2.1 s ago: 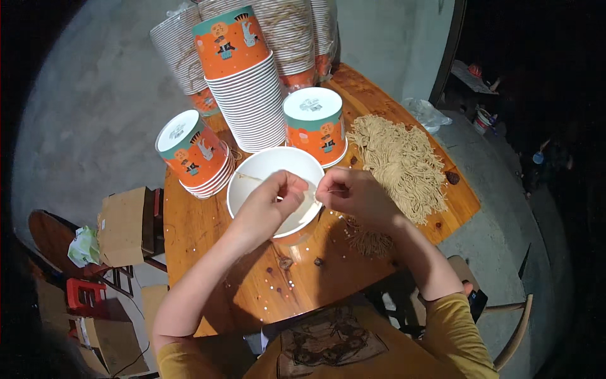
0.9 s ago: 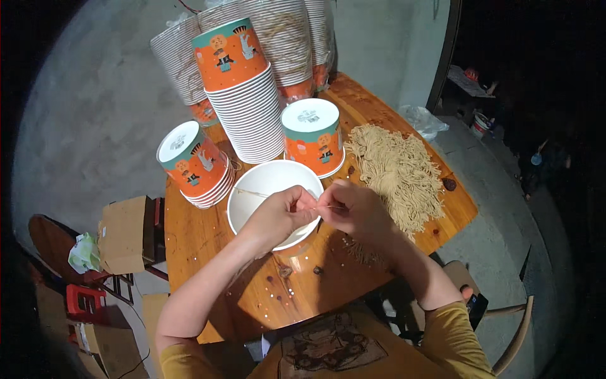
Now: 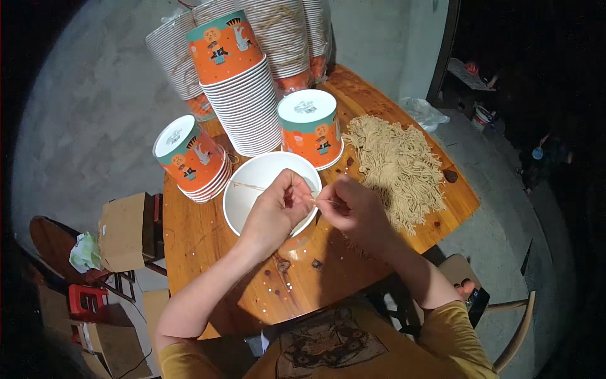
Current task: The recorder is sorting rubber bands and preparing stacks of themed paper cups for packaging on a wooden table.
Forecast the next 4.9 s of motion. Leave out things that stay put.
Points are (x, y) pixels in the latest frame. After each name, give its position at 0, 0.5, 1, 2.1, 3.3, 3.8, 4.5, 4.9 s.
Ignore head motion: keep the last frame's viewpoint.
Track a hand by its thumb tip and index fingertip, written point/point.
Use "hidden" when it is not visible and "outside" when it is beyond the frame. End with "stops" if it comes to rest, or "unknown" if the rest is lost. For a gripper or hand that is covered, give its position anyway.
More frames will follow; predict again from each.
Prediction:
piece of tan twine: (311, 200) (313, 198) (307, 191) (310, 196) (302, 190) (301, 190) (303, 192) (306, 190)
left hand: (311, 205)/(305, 196) (314, 202)/(307, 183) (314, 199)/(304, 182) (314, 203)/(308, 183) (304, 207)/(303, 188) (297, 204)/(297, 187) stops
right hand: (324, 205)/(330, 200) (326, 200)/(329, 191) (324, 202)/(321, 197) (325, 206)/(325, 198) (318, 200)/(318, 195) (319, 208)/(319, 205) (310, 213)/(310, 202) (316, 214)/(320, 205)

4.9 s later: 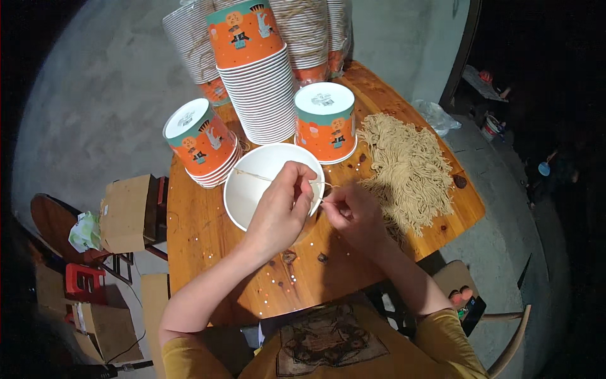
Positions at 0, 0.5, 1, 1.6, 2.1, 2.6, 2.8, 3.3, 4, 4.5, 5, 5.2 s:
orange paper bucket with twine handle: (273, 189) (263, 186) (243, 189) (260, 203) (255, 225) (179, 199) (171, 112) (194, 135) (198, 132) stops
piece of tan twine: (317, 183) (301, 171) (258, 174) (282, 183) (281, 182) hidden hidden hidden hidden hidden hidden hidden
orange and teal paper bucket: (326, 121) (326, 121) (326, 121) (326, 121) (326, 121) (326, 121) (326, 121) (326, 121) (322, 120) (320, 124) (329, 110) (361, 76)
orange and teal paper bucket: hidden hidden hidden hidden hidden hidden hidden hidden hidden (312, 164) (321, 156) (324, 129)
left hand: (310, 192)/(308, 178) (290, 230)/(281, 221) (284, 214)/(279, 193) (288, 223)/(292, 213) (265, 221)/(271, 206) (164, 141)/(172, 139) (127, 109)/(152, 101) (196, 145)/(162, 125) (220, 162)/(215, 155) (293, 150)/(299, 150) (298, 152)/(305, 154) (299, 150)/(307, 150)
right hand: (325, 207)/(330, 199) (339, 197)/(336, 189) (291, 208)/(281, 201) (302, 220)/(288, 216) (305, 177)/(298, 171) (240, 220)/(223, 155) (201, 119)/(207, 81) (216, 138)/(224, 119) (321, 119)/(327, 111) (340, 114)/(343, 109) (357, 97)/(363, 98) (407, 70)/(408, 71)

